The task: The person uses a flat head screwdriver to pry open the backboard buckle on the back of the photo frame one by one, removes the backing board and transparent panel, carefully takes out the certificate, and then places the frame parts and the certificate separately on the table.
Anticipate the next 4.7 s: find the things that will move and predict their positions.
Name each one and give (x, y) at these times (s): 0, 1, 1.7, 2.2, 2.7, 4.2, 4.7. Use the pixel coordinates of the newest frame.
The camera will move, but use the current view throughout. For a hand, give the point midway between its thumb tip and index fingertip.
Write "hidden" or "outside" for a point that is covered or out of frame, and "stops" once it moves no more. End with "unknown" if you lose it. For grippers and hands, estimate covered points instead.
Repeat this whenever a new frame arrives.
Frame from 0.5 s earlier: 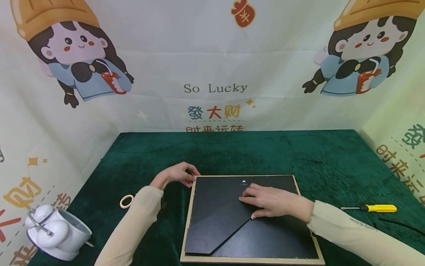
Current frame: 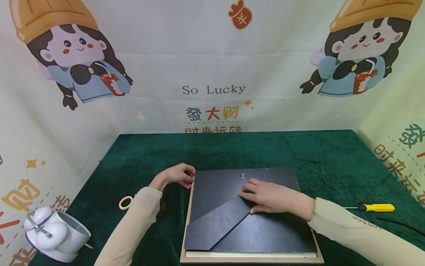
black backing board: (248, 210) (258, 222) (259, 222) (262, 223) (275, 217) (339, 160) (339, 163)
right hand: (237, 199) (247, 207) (288, 184) (295, 191) (309, 183) (372, 171) (374, 179)

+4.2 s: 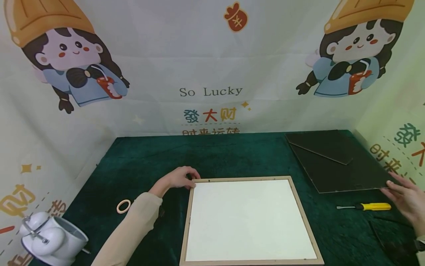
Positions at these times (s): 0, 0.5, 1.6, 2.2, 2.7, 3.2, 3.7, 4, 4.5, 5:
paper certificate: (248, 219) (248, 219) (248, 219) (248, 219) (248, 219) (248, 219) (247, 217) (247, 215) (255, 225) (261, 212)
right hand: (368, 170) (371, 179) (350, 169) (249, 196) (201, 236) (194, 251) (194, 251) (195, 243) (207, 201) (247, 173)

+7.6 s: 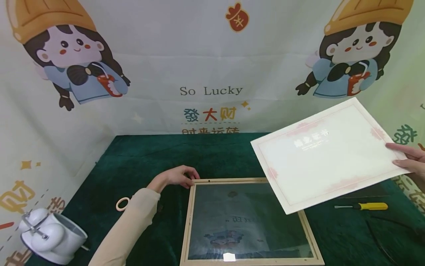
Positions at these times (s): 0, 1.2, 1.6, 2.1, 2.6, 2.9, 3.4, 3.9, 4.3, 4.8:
paper certificate: hidden (246, 146) (240, 151) stops
left hand: (193, 178) (193, 178) (193, 178) (193, 178) (193, 178) (194, 178) (192, 179) (191, 179) (192, 175) (192, 169)

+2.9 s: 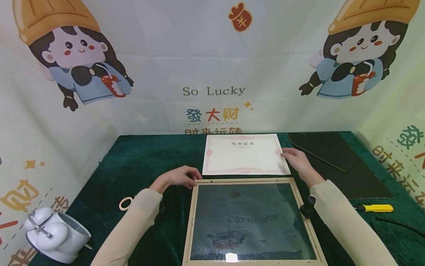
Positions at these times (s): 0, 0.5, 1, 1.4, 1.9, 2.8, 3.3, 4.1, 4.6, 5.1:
transparent panel: (250, 220) (250, 220) (250, 220) (248, 219) (248, 216) (248, 215) (248, 217) (250, 219) (252, 218) (280, 200)
left hand: (196, 178) (194, 179) (194, 180) (194, 175) (194, 169) (197, 173) (197, 175) (198, 178) stops
right hand: (271, 150) (243, 199) (229, 257) (230, 259) (233, 253) (189, 227) (189, 220) (192, 205) (199, 194) (242, 165)

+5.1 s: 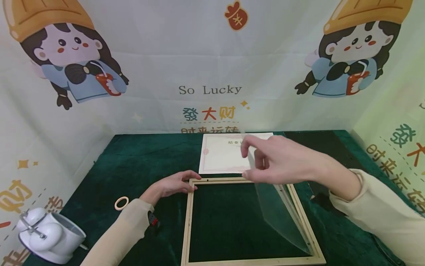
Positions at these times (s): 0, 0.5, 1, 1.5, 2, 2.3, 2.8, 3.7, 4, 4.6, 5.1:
transparent panel: (276, 198) (329, 181) (326, 181) (325, 160) (290, 154) (266, 154) (218, 155) (170, 158) (167, 158) (165, 160) (161, 157)
left hand: (194, 179) (194, 179) (196, 178) (194, 180) (189, 210) (187, 228) (186, 234) stops
right hand: (237, 164) (309, 133) (361, 109) (365, 112) (332, 138) (306, 143) (258, 142) (206, 144) (202, 149) (199, 158) (192, 159)

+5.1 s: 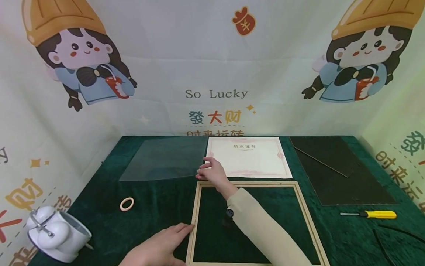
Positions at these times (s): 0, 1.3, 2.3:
left hand: (190, 238) (190, 238) (191, 225)
right hand: (197, 162) (191, 167) (223, 156)

